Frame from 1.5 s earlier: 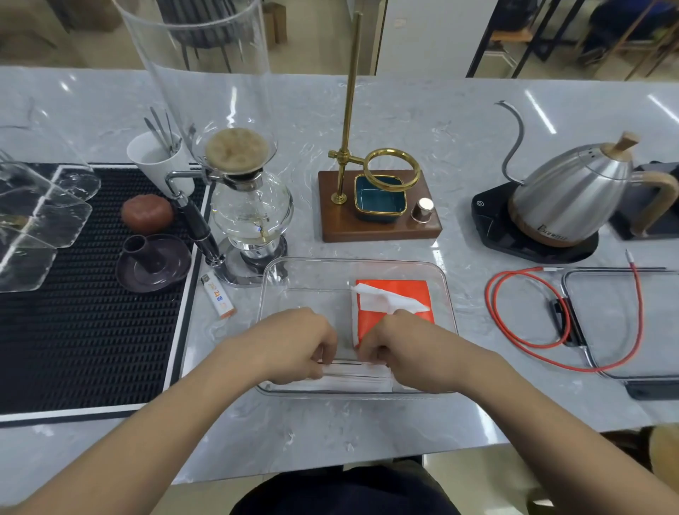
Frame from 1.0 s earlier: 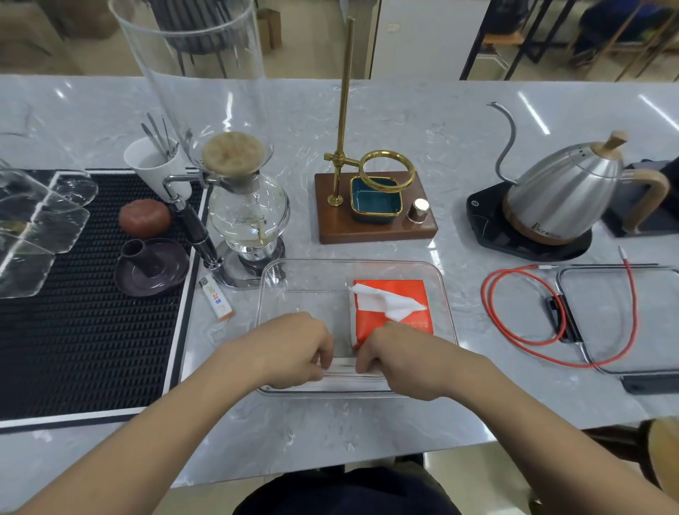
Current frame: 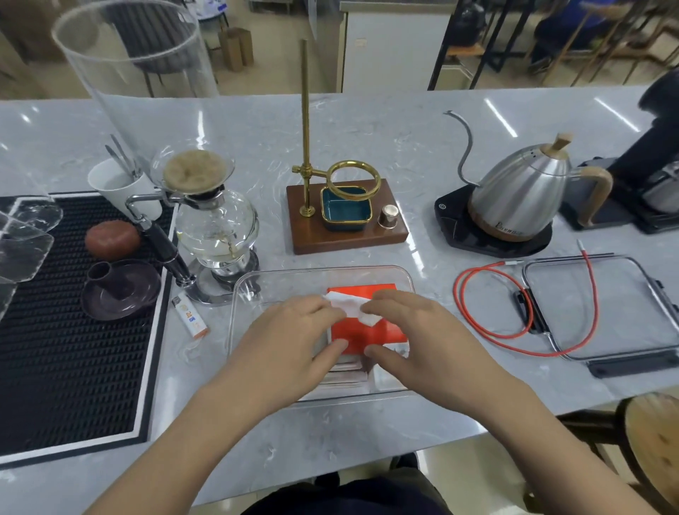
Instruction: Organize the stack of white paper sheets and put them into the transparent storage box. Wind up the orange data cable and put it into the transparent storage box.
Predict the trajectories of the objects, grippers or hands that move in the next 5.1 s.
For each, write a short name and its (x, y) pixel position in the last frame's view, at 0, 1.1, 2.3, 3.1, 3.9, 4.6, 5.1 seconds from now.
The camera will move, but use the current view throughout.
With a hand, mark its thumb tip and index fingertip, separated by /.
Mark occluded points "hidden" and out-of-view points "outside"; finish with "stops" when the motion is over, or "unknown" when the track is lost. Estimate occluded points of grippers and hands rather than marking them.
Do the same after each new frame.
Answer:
orange data cable: (516, 308) (516, 308) (521, 305) (556, 322) (599, 292) (599, 276) (607, 289)
left hand: (344, 341)/(344, 322) (502, 320)/(494, 301) (509, 343)/(494, 330) (500, 318)/(498, 305) (500, 289)/(513, 302) (514, 299)/(519, 279) (564, 317)/(561, 305)
right hand: (366, 347)/(359, 311) (544, 339)/(535, 306) (512, 350)/(501, 346) (579, 349)/(576, 349) outside outside outside

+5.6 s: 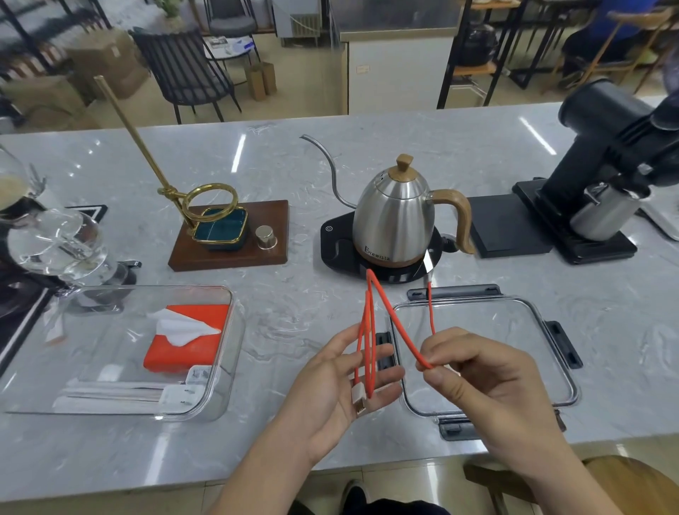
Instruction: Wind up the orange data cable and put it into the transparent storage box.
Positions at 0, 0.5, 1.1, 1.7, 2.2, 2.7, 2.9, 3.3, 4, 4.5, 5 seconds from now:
orange data cable: (382, 334) (370, 347) (351, 351) (349, 360) (357, 374) (361, 375) (362, 375) (365, 377) (346, 377) (338, 387) (352, 385)
left hand: (371, 356)/(379, 326) (316, 298)/(391, 331) (330, 303)/(369, 290) (319, 303)/(372, 312) (349, 314)/(399, 334) (357, 320)/(404, 340) (361, 322)/(406, 341) (366, 323)/(410, 339) (352, 324)/(404, 341) (343, 331)/(408, 357) (363, 339)/(397, 351)
right hand: (424, 371)/(424, 363) (409, 383)/(403, 383) (394, 389)/(381, 396) (405, 377)/(384, 389) (407, 383)/(376, 395) (401, 392)/(370, 400) (392, 392)/(391, 393) (385, 403)/(413, 366) (429, 357)/(410, 359) (444, 336)/(428, 334) (466, 322)/(460, 318)

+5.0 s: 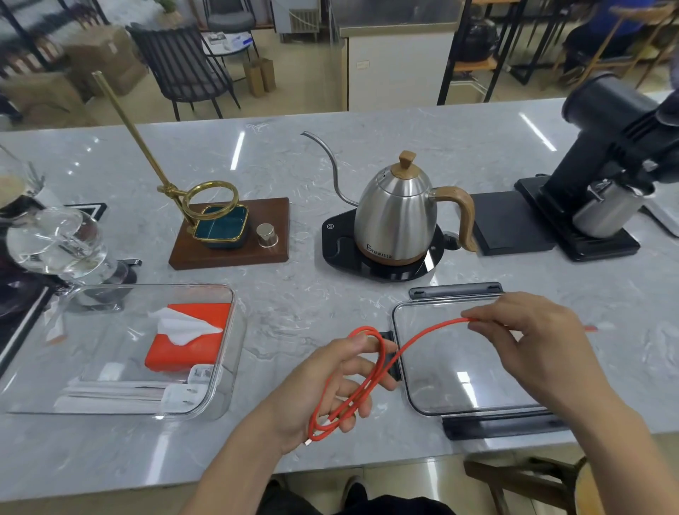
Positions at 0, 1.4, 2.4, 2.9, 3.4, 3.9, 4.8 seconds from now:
orange data cable: (355, 384) (356, 362) (337, 352) (341, 355) (338, 354) (350, 359) (334, 367)
left hand: (367, 338)/(400, 349) (372, 334)/(394, 316) (329, 309)/(363, 291) (337, 336)/(374, 296) (336, 330)/(370, 294) (350, 327)/(385, 306) (338, 326)/(377, 313)
right hand: (470, 320)/(464, 317) (368, 394)/(331, 363) (399, 395)/(401, 402) (399, 393)/(413, 384) (415, 374)/(414, 377) (418, 352)/(416, 318) (372, 357)/(358, 309)

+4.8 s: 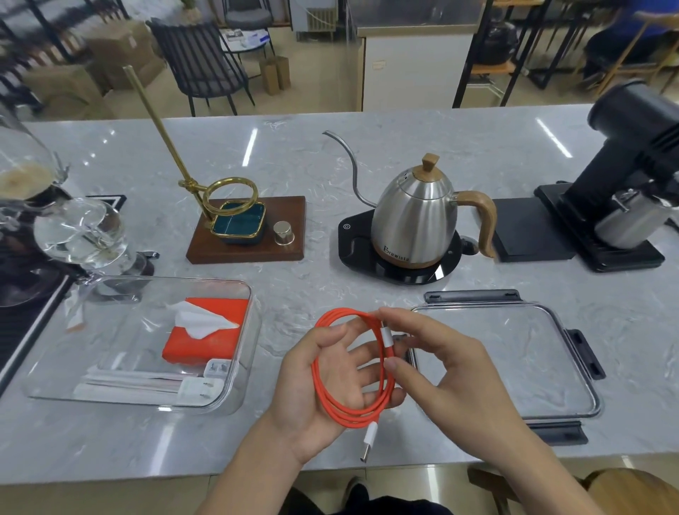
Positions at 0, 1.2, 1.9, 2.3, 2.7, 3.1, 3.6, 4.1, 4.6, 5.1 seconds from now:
orange data cable: (352, 368) (113, 327) (68, 323) (99, 319) (127, 327) (136, 335) (142, 342) (144, 346) (142, 345) (136, 344)
left hand: (359, 327)/(396, 317) (67, 293)/(126, 263) (36, 268)/(44, 270) (74, 283)/(91, 272) (77, 310)/(105, 302) (81, 314)/(111, 303) (111, 307)/(128, 310) (115, 302)/(132, 307) (107, 303)/(127, 308) (115, 318)/(108, 317)
right hand: (390, 360)/(379, 312) (140, 330)/(139, 345) (96, 307)/(110, 322) (126, 297)/(115, 307) (137, 303)/(141, 305) (152, 306)/(152, 307) (153, 305)/(153, 303) (160, 307)/(161, 312) (165, 321)/(164, 324) (155, 319)/(161, 325)

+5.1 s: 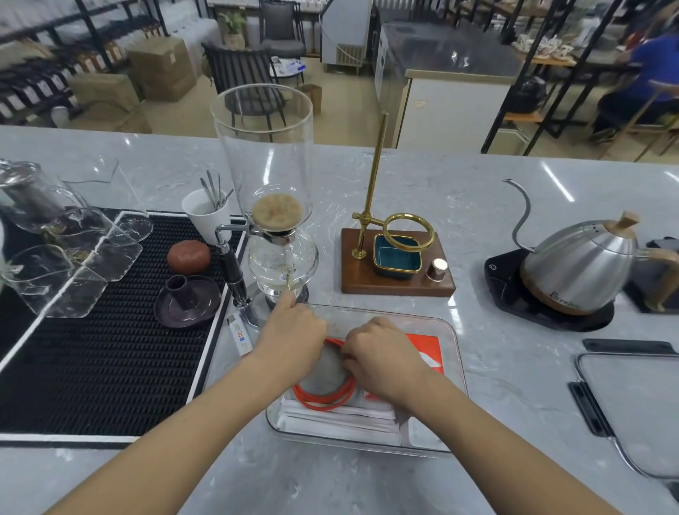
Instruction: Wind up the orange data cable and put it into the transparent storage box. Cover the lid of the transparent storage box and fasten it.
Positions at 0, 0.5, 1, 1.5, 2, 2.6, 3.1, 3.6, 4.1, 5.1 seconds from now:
clear lid with black latches: (634, 414) (634, 414) (634, 414) (634, 414) (634, 414) (627, 416) (631, 428) outside (629, 402) (548, 393)
left hand: (308, 348)/(304, 347) (381, 339)/(369, 321) (501, 358)/(483, 305) (618, 401)/(590, 343) (672, 447)/(646, 380) (674, 486)/(650, 407) outside/(659, 422) outside/(677, 457) outside (583, 420)/(564, 445)
right hand: (353, 352)/(353, 359) (401, 352)/(400, 312) (523, 368)/(527, 317) (663, 412)/(654, 362) outside outside outside outside outside outside

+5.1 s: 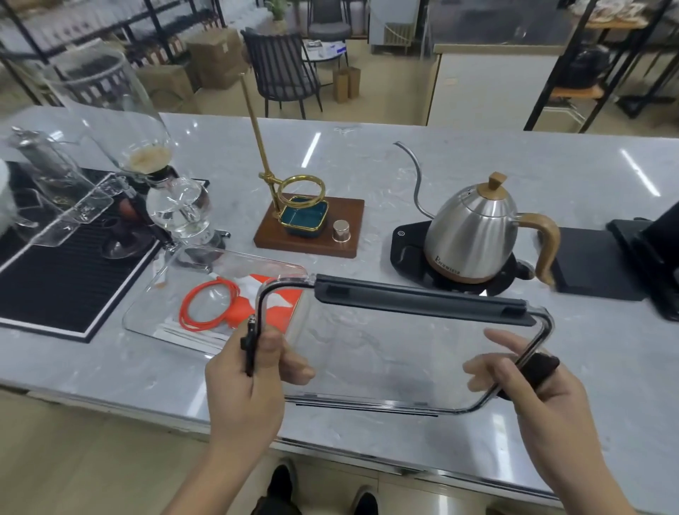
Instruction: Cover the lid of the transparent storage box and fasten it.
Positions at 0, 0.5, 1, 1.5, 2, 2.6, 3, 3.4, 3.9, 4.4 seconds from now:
clear lid with black latches: (395, 345) (299, 315) (209, 304) (217, 308) (227, 302) (235, 306) (239, 308) (246, 312) (242, 311) (248, 313)
left hand: (268, 319)/(286, 350) (153, 289)/(184, 306) (72, 264)/(81, 226) (129, 265)/(137, 239) (147, 263)/(159, 243) (161, 269)/(174, 251) (166, 271)/(177, 251) (170, 276)/(163, 246) (177, 278)/(161, 235) (196, 291)/(172, 252)
right hand: (502, 358)/(486, 337) (386, 325)/(435, 262) (297, 310)/(322, 267) (280, 299)/(296, 276) (289, 294)/(287, 278) (294, 293)/(299, 282) (303, 301)/(298, 287) (315, 302)/(319, 268) (304, 303)/(330, 261) (275, 300)/(340, 268)

